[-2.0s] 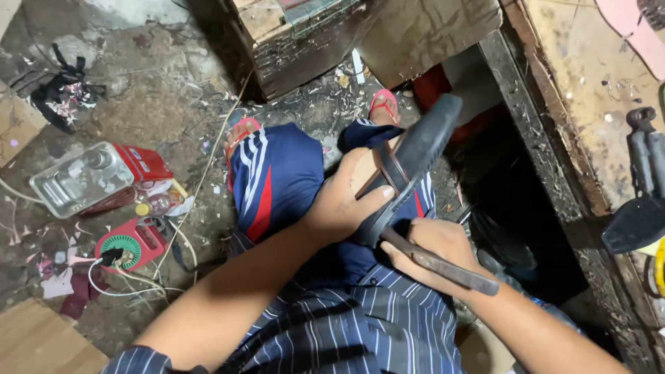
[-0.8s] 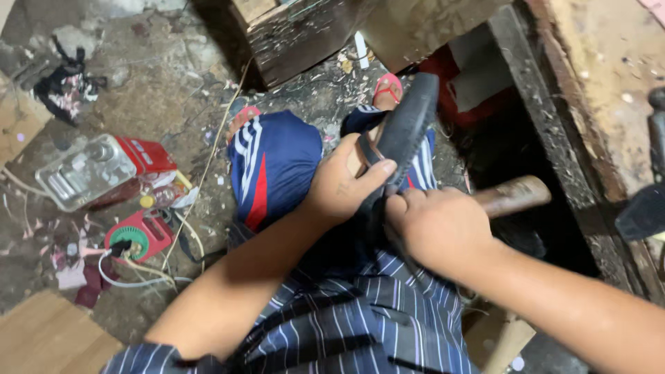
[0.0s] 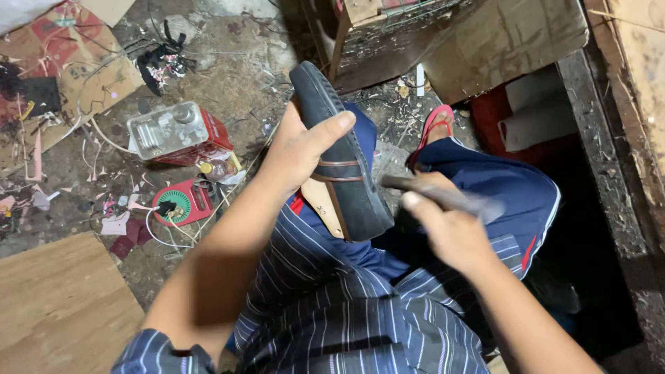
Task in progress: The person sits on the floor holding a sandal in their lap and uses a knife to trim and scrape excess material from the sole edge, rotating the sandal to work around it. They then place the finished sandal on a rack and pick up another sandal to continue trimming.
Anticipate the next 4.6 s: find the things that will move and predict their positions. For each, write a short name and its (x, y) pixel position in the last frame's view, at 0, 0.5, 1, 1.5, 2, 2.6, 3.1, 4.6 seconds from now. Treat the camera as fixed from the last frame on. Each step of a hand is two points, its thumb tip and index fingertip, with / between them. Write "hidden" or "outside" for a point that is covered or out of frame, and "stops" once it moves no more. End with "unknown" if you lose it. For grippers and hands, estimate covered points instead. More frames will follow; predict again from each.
black shoe with brown strap on a wooden last: (343, 166) (347, 160) (337, 151) (347, 180) (344, 189) (348, 193) (350, 194) (388, 169)
cobbler's hammer with wooden handle: (439, 196) (432, 177) (412, 158) (422, 164) (422, 201) (446, 166) (441, 174) (481, 255)
left hand: (345, 120)/(330, 100) (352, 118)/(332, 89) (335, 108)/(327, 92) (327, 108)/(333, 105) (332, 93)/(356, 114) (351, 103)/(362, 123) (354, 104)/(373, 118) (390, 206)/(409, 116)
right hand: (409, 202)/(414, 193) (395, 187)/(407, 192) (370, 156)/(385, 159) (375, 187)/(392, 188) (386, 204)/(405, 198) (380, 179)/(400, 178) (390, 180)/(412, 186) (427, 205)/(460, 208)

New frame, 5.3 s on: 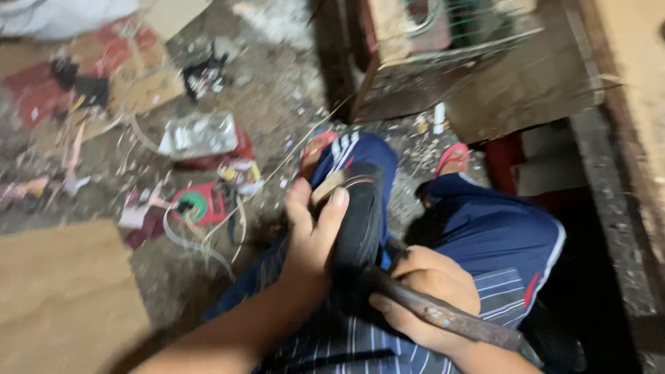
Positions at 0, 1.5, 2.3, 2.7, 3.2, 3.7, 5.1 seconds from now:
black shoe with brown strap on a wooden last: (355, 218) (372, 164) (398, 163) (434, 220) (431, 217) (424, 216) (432, 214)
cobbler's hammer with wooden handle: (436, 312) (466, 237) (458, 250) (512, 276) (545, 290) (528, 257) (546, 256)
left hand: (340, 185)/(330, 174) (377, 194)/(372, 162) (406, 214)/(404, 166) (429, 170)/(418, 161) (421, 155)/(403, 156) (422, 154)/(401, 155) (426, 155)/(406, 159)
right hand: (374, 296)/(398, 294) (411, 231)/(426, 245) (400, 259)/(432, 203) (486, 273)/(499, 262) (493, 287)/(513, 292) (473, 262)/(503, 268) (490, 266)/(518, 270)

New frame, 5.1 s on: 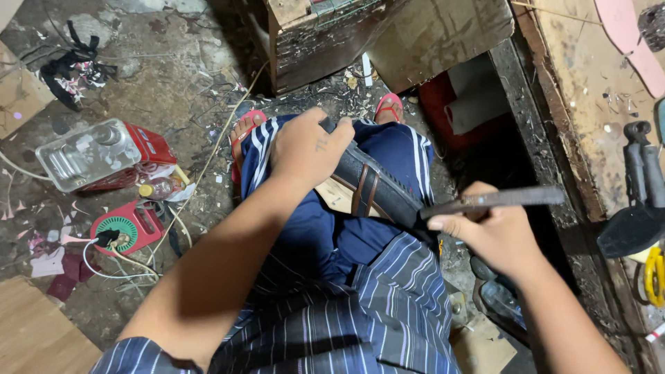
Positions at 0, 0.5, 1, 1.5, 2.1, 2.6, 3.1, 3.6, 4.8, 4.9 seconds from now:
black shoe with brown strap on a wooden last: (369, 185) (365, 186) (370, 198) (369, 160) (374, 158) (373, 162) (379, 166) (384, 165) (377, 178) (375, 176)
cobbler's hammer with wooden handle: (483, 202) (434, 150) (402, 130) (500, 148) (484, 230) (404, 183) (403, 201) (426, 216) (452, 196) (484, 182)
left hand: (347, 123)/(330, 130) (347, 120)/(325, 122) (343, 133)/(329, 135) (321, 112)/(309, 117) (332, 148)/(320, 130) (332, 154)/(324, 137) (334, 159)/(333, 139) (360, 162)/(371, 142) (355, 178)/(370, 152) (350, 186)/(370, 149)
right hand: (434, 223)/(460, 221) (389, 183)/(410, 172) (364, 184)/(377, 154) (471, 167)/(461, 157) (412, 236)/(422, 235) (393, 220)/(413, 204) (404, 239)/(421, 227) (423, 250)/(437, 249) (438, 229)/(445, 229) (453, 233)/(450, 237)

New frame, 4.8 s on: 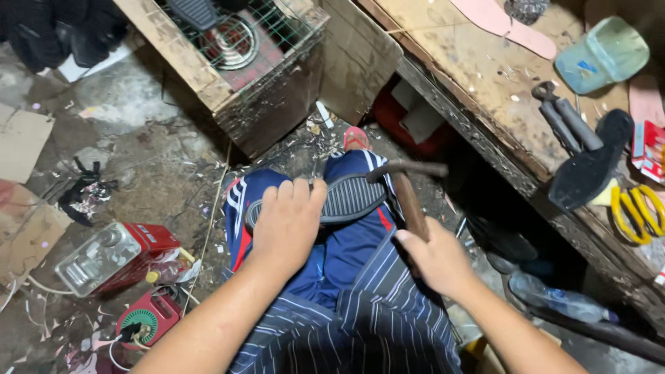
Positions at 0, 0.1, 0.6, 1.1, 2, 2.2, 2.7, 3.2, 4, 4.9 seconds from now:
black shoe with brown strap on a wooden last: (330, 202) (327, 201) (313, 206) (323, 200) (322, 220) (309, 257) (312, 259) (307, 256) (306, 254) (304, 262)
cobbler's hammer with wooden handle: (407, 197) (426, 175) (385, 189) (480, 244) (471, 240) (432, 247) (385, 215) (361, 202) (356, 205) (364, 235)
left hand: (311, 208)/(316, 181) (310, 216)/(313, 179) (274, 206)/(262, 186) (274, 200)/(272, 191) (284, 232)/(280, 196) (284, 207)/(290, 203) (288, 208)/(293, 210) (286, 205)/(292, 204) (291, 197)/(297, 196) (291, 214)/(288, 208)
right hand: (404, 230)/(413, 229) (413, 229)/(418, 235) (403, 249)/(406, 236) (361, 252)/(370, 228) (438, 248)/(437, 234) (411, 267)/(412, 259) (362, 240)/(374, 238) (337, 226)/(351, 226) (321, 237)/(341, 223) (344, 252)/(337, 227)

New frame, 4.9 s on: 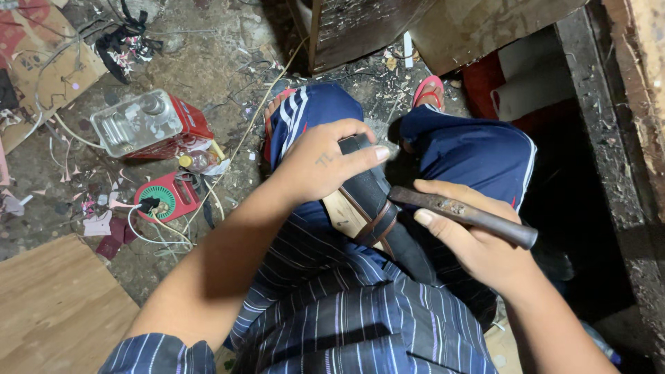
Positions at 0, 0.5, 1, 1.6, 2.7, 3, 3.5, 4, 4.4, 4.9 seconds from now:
black shoe with brown strap on a wooden last: (372, 213) (376, 215) (373, 200) (375, 208) (382, 195) (380, 193) (373, 207) stops
cobbler's hammer with wooden handle: (454, 211) (458, 184) (431, 217) (438, 241) (497, 293) (458, 244) (471, 257) (422, 200) (417, 192) (412, 183)
left hand: (381, 157)/(371, 147) (384, 168)/(374, 153) (392, 153)/(380, 146) (396, 152)/(382, 143) (376, 126)/(370, 136) (378, 126)/(374, 134) (372, 121)/(372, 142) stops
right hand: (424, 220)/(422, 189) (424, 207)/(415, 188) (403, 213)/(407, 189) (412, 224)/(423, 198) (463, 266)/(478, 245) (442, 233)/(447, 204) (436, 246)/(450, 213) (397, 192)/(403, 163) (390, 176)/(398, 148) (384, 170)/(389, 139)

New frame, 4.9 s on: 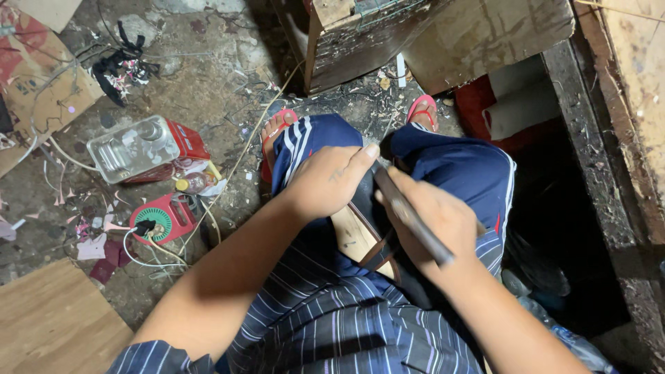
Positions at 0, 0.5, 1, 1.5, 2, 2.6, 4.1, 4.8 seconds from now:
black shoe with brown strap on a wooden last: (372, 231) (371, 227) (381, 230) (397, 241) (380, 260) (374, 269) (342, 230) (343, 217)
cobbler's hammer with wooden handle: (408, 214) (400, 180) (390, 133) (551, 269) (502, 325) (476, 315) (435, 257) (429, 216)
left hand: (372, 149)/(365, 171) (357, 149)/(356, 169) (369, 170)/(361, 161) (409, 279)/(404, 193) (425, 204)/(411, 206) (422, 239)/(419, 204) (370, 183)/(383, 161) (366, 164)/(379, 150)
right hand: (380, 201)/(384, 172) (373, 192)/(394, 147) (355, 128)/(356, 112) (494, 265)/(507, 214) (436, 292)/(459, 261) (420, 275)/(425, 246) (391, 243)/(406, 235) (387, 210)/(419, 208)

